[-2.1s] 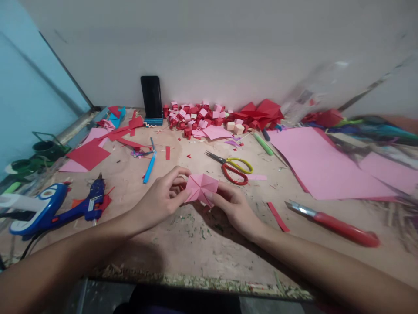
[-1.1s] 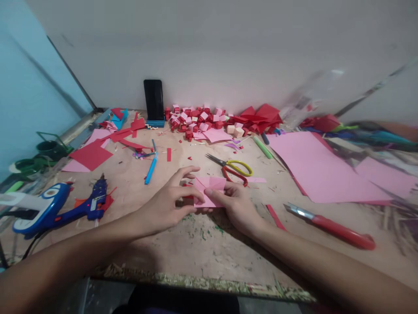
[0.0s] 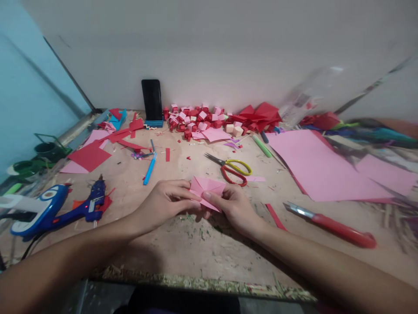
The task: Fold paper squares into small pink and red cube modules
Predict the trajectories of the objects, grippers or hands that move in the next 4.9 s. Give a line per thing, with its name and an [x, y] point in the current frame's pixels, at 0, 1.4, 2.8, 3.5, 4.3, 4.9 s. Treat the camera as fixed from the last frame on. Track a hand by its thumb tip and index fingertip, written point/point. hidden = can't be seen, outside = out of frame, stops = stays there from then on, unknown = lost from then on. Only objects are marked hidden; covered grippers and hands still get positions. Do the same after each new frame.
pink folded paper square: [207, 192] [198, 182] [201, 195] [200, 200] [206, 201] [208, 197]
left hand: [201, 202]/[206, 206] [191, 186]/[189, 188] [197, 195]/[200, 193] [196, 191]/[197, 198] [200, 198]/[197, 211] [203, 203]/[194, 215]
right hand: [203, 190]/[200, 207] [204, 188]/[204, 191] [196, 202]/[197, 204] [196, 202]/[195, 205] [204, 193]/[207, 204] [209, 191]/[212, 202]

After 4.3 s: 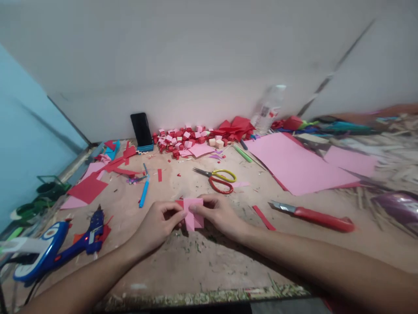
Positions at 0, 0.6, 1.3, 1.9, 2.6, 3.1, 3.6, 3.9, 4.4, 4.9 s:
pink folded paper square: [193, 212] [195, 209] [190, 205] [185, 200] [184, 200] [184, 197] [182, 199] [185, 213] [192, 199] [188, 202]
left hand: [188, 211]/[188, 224] [192, 214]/[186, 228] [186, 211]/[183, 223] [181, 205]/[179, 217] [185, 213]/[174, 210] [175, 197]/[174, 200] [172, 193]/[174, 195] [179, 201]/[183, 203] [175, 209]/[182, 195] [177, 207]/[184, 210]
right hand: [189, 205]/[195, 215] [193, 202]/[199, 212] [189, 194]/[199, 205] [184, 192]/[190, 201] [179, 203]/[186, 214] [186, 198]/[194, 208] [182, 204]/[185, 209] [181, 209]/[184, 210] [190, 189]/[191, 200] [186, 199]/[186, 200]

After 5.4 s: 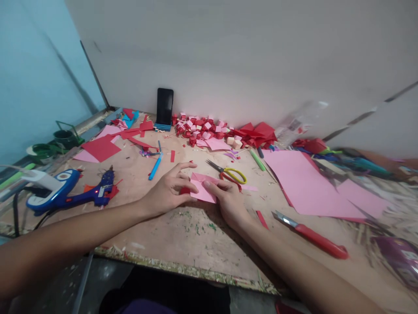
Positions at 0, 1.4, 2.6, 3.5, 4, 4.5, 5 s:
pink folded paper square: [204, 188] [199, 186] [198, 185] [196, 185] [197, 181] [197, 181] [193, 176]
left hand: [195, 195]/[199, 194] [195, 185]/[191, 179] [192, 184]/[194, 187] [191, 183]/[191, 192] [190, 181]/[190, 189] [190, 179]/[189, 187] [186, 178]/[187, 186]
right hand: [204, 182]/[200, 186] [197, 187]/[194, 185] [199, 185]/[193, 183] [199, 184]/[196, 192] [199, 185]/[194, 185] [197, 186]/[195, 188] [203, 181]/[207, 183]

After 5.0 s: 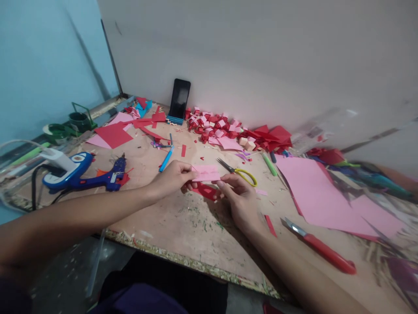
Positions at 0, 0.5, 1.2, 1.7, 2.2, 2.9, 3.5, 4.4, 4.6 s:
pink folded paper square: [206, 174] [208, 176] [208, 175] [210, 181] [209, 179] [210, 182] [206, 183] [208, 186] [210, 186]
left hand: [199, 174]/[198, 182] [201, 176]/[200, 184] [199, 173]/[197, 182] [202, 177]/[197, 188] [202, 175]/[197, 185] [203, 178]/[197, 188] [209, 189]/[209, 198] [204, 183]/[194, 194] [206, 181]/[198, 186]
right hand: [216, 180]/[220, 182] [219, 185]/[222, 186] [218, 183]/[219, 185] [211, 183]/[210, 191] [209, 183]/[206, 192] [210, 183]/[208, 190] [209, 184]/[206, 194] [207, 188]/[206, 187] [210, 185]/[209, 194]

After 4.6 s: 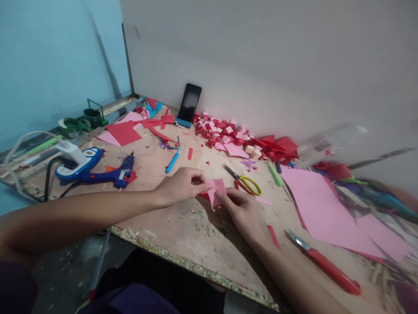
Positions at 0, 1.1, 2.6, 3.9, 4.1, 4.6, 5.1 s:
pink folded paper square: [216, 191] [215, 190] [218, 193] [220, 192] [220, 191] [220, 183] [218, 174]
left hand: [212, 186]/[204, 191] [217, 196]/[208, 187] [208, 187]/[217, 194] [210, 197]/[212, 196] [213, 196]/[212, 197] [214, 185]/[212, 188] [211, 176]/[209, 179]
right hand: [216, 190]/[214, 200] [211, 194]/[209, 197] [217, 190]/[214, 188] [218, 189]/[214, 191] [217, 190]/[214, 194] [223, 185]/[219, 177] [218, 190]/[220, 176]

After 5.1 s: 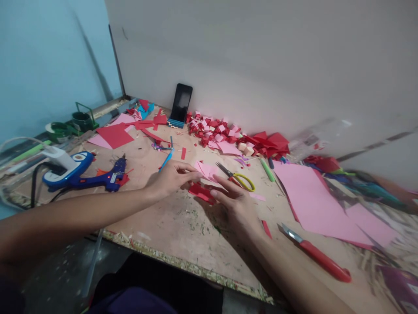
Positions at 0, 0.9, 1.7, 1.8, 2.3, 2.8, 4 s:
pink folded paper square: [210, 172] [212, 179] [214, 190] [214, 190] [212, 192] [213, 192] [210, 195]
left hand: [203, 175]/[202, 178] [204, 180]/[201, 182] [210, 188]/[209, 185] [210, 188]/[209, 186] [208, 185]/[211, 189] [207, 185]/[209, 187] [204, 184]/[204, 189]
right hand: [211, 188]/[212, 175] [216, 184]/[219, 186] [205, 193]/[204, 192] [205, 194]/[203, 193] [207, 192]/[205, 199] [208, 192]/[206, 197] [206, 191]/[206, 203]

